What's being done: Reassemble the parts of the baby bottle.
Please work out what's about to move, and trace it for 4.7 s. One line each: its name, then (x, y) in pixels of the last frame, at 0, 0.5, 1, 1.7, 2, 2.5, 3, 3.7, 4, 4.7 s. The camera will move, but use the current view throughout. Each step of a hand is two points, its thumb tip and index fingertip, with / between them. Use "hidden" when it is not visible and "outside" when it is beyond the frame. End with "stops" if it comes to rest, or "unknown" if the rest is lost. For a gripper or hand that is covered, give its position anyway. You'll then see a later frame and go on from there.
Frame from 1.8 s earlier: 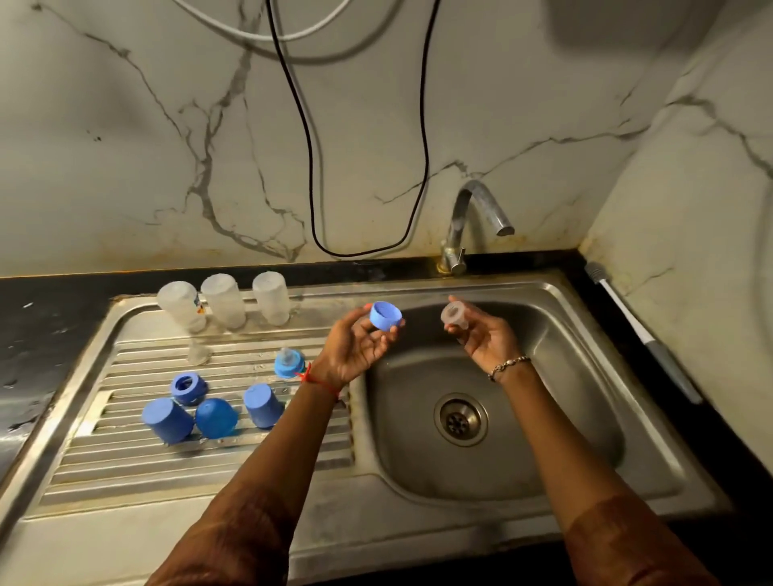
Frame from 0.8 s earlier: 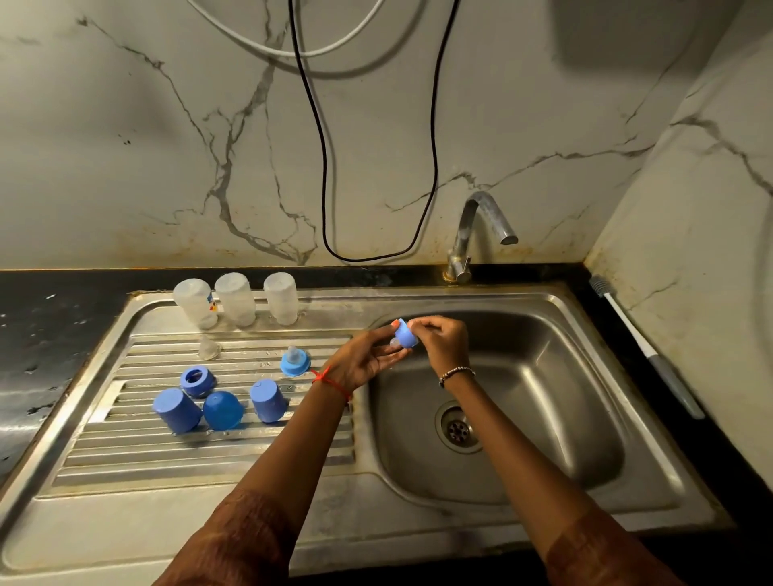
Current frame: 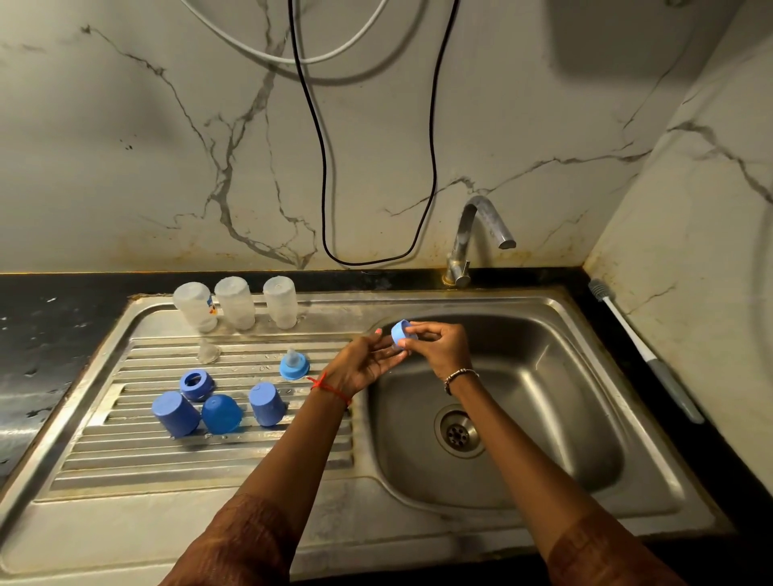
blue bottle screw ring: (401, 332) (404, 337) (407, 338) (399, 348) (402, 344) (391, 345) (354, 346) (355, 336) (295, 334) (243, 362)
clear silicone nipple: hidden hidden hidden (400, 350) (406, 345) (387, 334) (350, 334) (350, 321) (292, 324) (242, 354)
left hand: (387, 333)/(403, 338) (391, 350)/(402, 345) (393, 338)/(407, 342) (380, 355)/(389, 347) (384, 341)/(395, 339) (380, 320)/(389, 322) (347, 326)/(356, 325) (343, 310)/(349, 305) (252, 321)/(252, 312) (203, 382)/(199, 361)
right hand: (401, 345)/(408, 329) (398, 344)/(407, 324) (398, 346)/(407, 328) (385, 360)/(399, 341) (392, 358)/(404, 334) (381, 356)/(391, 337) (351, 356)/(352, 344) (349, 347)/(357, 325) (292, 351)/(303, 322) (244, 371)/(249, 345)

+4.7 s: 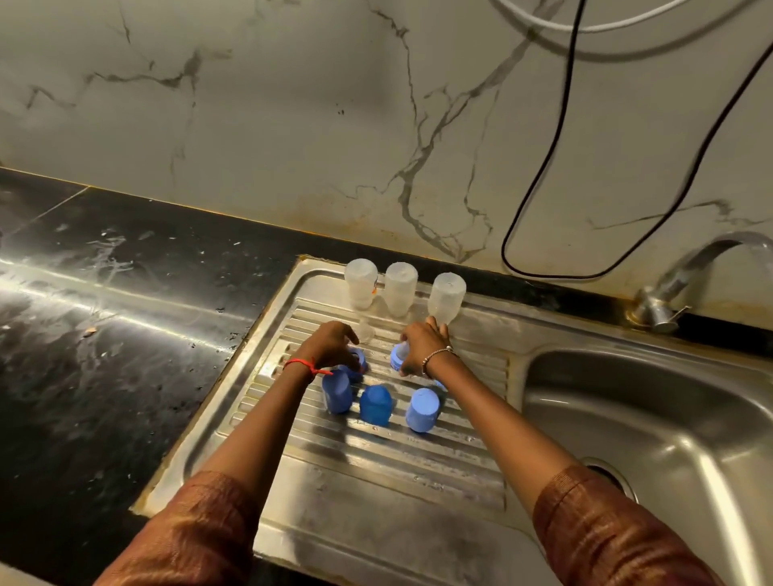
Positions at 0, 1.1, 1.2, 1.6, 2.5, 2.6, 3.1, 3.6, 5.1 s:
blue bottle screw ring: (356, 361) (419, 323) (459, 336) (599, 313) (578, 421) (583, 417) (590, 403) (586, 403) (608, 397)
clear silicone nipple: (365, 331) (456, 312) (499, 319) (712, 311) (611, 433) (611, 415) (601, 398) (590, 402) (596, 394)
left hand: (360, 365)/(355, 339) (424, 313)/(419, 315) (461, 318)/(458, 320) (578, 293)/(614, 323) (581, 412)/(575, 417) (587, 409)/(580, 413) (593, 396)/(585, 395) (567, 396)/(590, 401) (588, 396)/(587, 392)
right hand: (397, 363)/(403, 337) (460, 300)/(457, 304) (503, 308)/(498, 311) (723, 311)/(711, 301) (608, 445)/(613, 440) (607, 427)/(611, 413) (604, 399)/(605, 384) (590, 411)/(592, 388) (585, 408)/(604, 379)

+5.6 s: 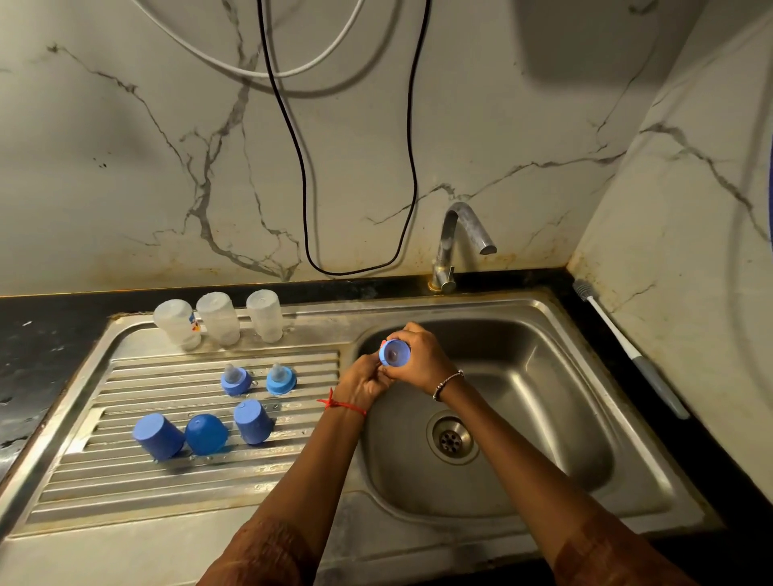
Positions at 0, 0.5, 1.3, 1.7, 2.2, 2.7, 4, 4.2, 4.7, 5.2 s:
blue bottle screw ring: (394, 353) (387, 362) (390, 352) (392, 355) (389, 354) (386, 349) (336, 349) (284, 346) (181, 372) (169, 386)
clear silicone nipple: (394, 355) (386, 361) (389, 359) (391, 358) (391, 355) (386, 350) (329, 339) (282, 336) (184, 362) (172, 376)
left hand: (381, 356)/(393, 356) (372, 365)/(378, 363) (381, 352)/(395, 361) (374, 363)/(384, 359) (379, 346)/(388, 351) (380, 344)/(392, 349) (301, 314)/(314, 320) (222, 313)/(235, 315) (136, 360)/(141, 361) (128, 368)/(140, 367)
right hand: (381, 369)/(388, 343) (380, 377)/(383, 353) (384, 367)/(382, 332) (381, 376)/(385, 346) (377, 372)/(390, 350) (374, 363)/(385, 332) (327, 362)/(338, 347) (280, 360)/(294, 337) (182, 380)/(193, 355) (176, 384)/(178, 367)

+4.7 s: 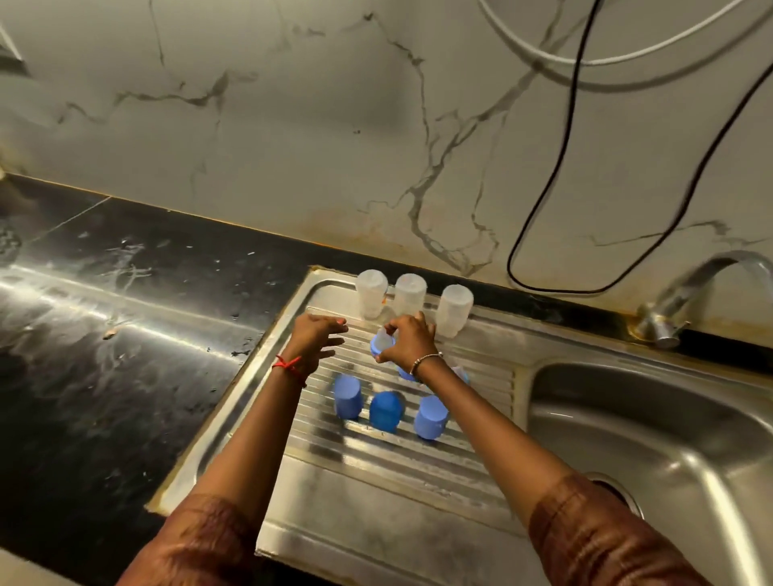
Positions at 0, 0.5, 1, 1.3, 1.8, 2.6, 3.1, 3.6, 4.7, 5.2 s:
blue bottle screw ring: (406, 373) (406, 373) (406, 373) (406, 373) (406, 373) (406, 373) (408, 363) (567, 347) (672, 484) (663, 418)
clear silicone nipple: (412, 359) (412, 359) (412, 359) (412, 359) (412, 359) (412, 359) (412, 358) (592, 343) hidden (697, 427)
blue bottle screw ring: (380, 347) (360, 354) stops
clear silicone nipple: (384, 338) (362, 344) stops
clear plastic baby bottle: (453, 311) (453, 311) (453, 311) (453, 311) (453, 311) (461, 306) (451, 289) (526, 281) (598, 426) (607, 406)
left hand: (344, 322)/(349, 324) (330, 324)/(336, 325) (336, 323)/(344, 321) (382, 310)/(380, 300) (453, 325)/(473, 281) (459, 321)/(469, 282) (456, 302)/(450, 268) (537, 275)/(506, 260) (613, 413)/(583, 400) (618, 386)/(598, 389)
right hand: (375, 353)/(385, 331) (360, 351)/(363, 335) (387, 351)/(389, 315) (427, 352)/(433, 323) (464, 391)/(469, 352) (446, 383)/(454, 351) (405, 368)/(416, 345) (561, 350)/(559, 333) (659, 486)/(663, 475) (657, 429)/(657, 397)

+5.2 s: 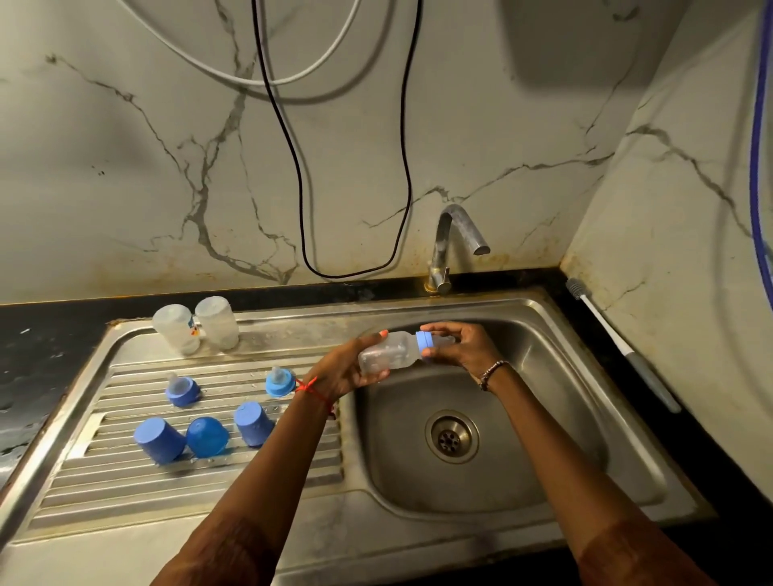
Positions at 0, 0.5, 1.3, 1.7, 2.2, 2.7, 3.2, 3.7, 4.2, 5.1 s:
blue bottle screw ring: (425, 344) (418, 348) (403, 350) (390, 339) (344, 334) (252, 342) (307, 336) (344, 340) (359, 343) (348, 341)
clear silicone nipple: (443, 342) (435, 348) (420, 352) (406, 338) (359, 331) (270, 336) (324, 331) (361, 337) hidden hidden
clear plastic baby bottle: (389, 352) (379, 349) (364, 347) (352, 339) (303, 337) (216, 353) (272, 345) (307, 346) (323, 349) (311, 348)
opaque blue bottle cap: (254, 424) (254, 424) (254, 424) (254, 424) (254, 424) (250, 422) (399, 317) (438, 323) (396, 333) (374, 335)
left hand: (387, 332)/(386, 341) (381, 365)/(377, 336) (369, 365)/(363, 333) (356, 358)/(350, 326) (309, 357)/(305, 326) (218, 361)/(209, 337) (270, 351)/(265, 328) (314, 352)/(302, 330) (328, 354)/(318, 331) (316, 371)/(312, 334)
right hand: (425, 355)/(423, 330) (416, 334)/(410, 353) (391, 328)/(390, 356) (388, 347)/(381, 333) (349, 321)/(338, 346) (240, 440)/(241, 400) (397, 309)/(386, 323) (440, 328)/(430, 336) (406, 329)/(403, 319) (369, 325)/(367, 329)

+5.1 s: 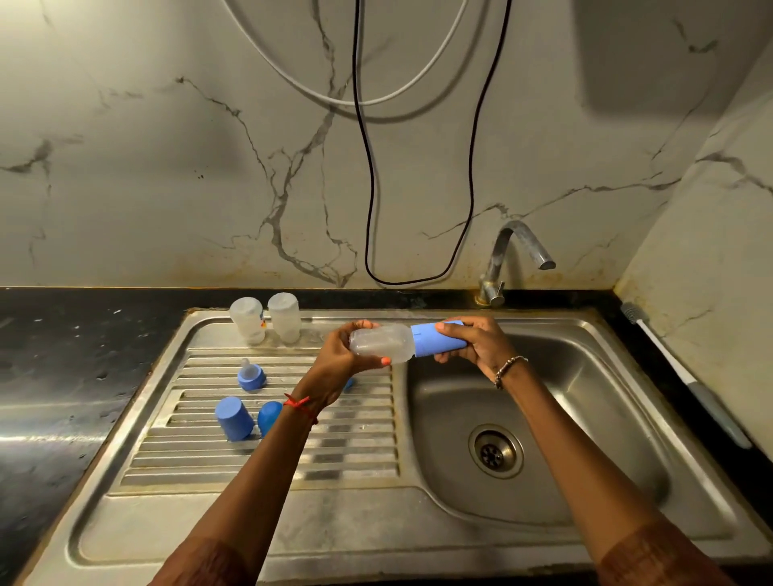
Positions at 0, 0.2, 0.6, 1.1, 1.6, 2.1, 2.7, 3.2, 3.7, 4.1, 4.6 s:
blue bottle screw ring: (417, 341) (391, 324) (283, 316) (164, 345) (103, 349) stops
blue bottle screw ring: (251, 378) (251, 378) (251, 378) (251, 378) (251, 378) (251, 378) (251, 378) (251, 378) (251, 378) (259, 374) (464, 336)
clear silicone nipple: (248, 369) (248, 369) (248, 369) (248, 369) (248, 369) (248, 369) (248, 369) (248, 369) (248, 369) (267, 362) hidden
clear plastic baby bottle: (382, 344) (359, 337) (257, 344) (166, 367) (113, 369) stops
clear plastic baby bottle: (285, 317) (285, 317) (285, 317) (285, 317) (285, 317) (285, 317) (285, 317) (296, 323) (286, 294) (281, 298) (403, 299)
opaque blue bottle cap: (442, 337) (412, 314) (294, 296) (157, 321) (88, 327) stops
left hand: (390, 365)/(382, 332) (374, 359)/(359, 327) (273, 357)/(252, 333) (162, 434)/(131, 410) (156, 434)/(129, 410) (160, 435)/(135, 415) (283, 328)/(279, 290) (296, 324)/(303, 291) (290, 300)/(284, 271) (284, 300)/(274, 275) (394, 287)/(399, 293)
right hand: (436, 327)/(433, 332) (412, 309)/(410, 309) (277, 337)/(297, 301) (155, 357)/(176, 311) (94, 364)/(107, 327) (155, 334)/(161, 308) (347, 312)/(344, 306) (370, 323)/(369, 320) (260, 383)/(263, 350) (255, 386)/(255, 365) (454, 331)/(459, 335)

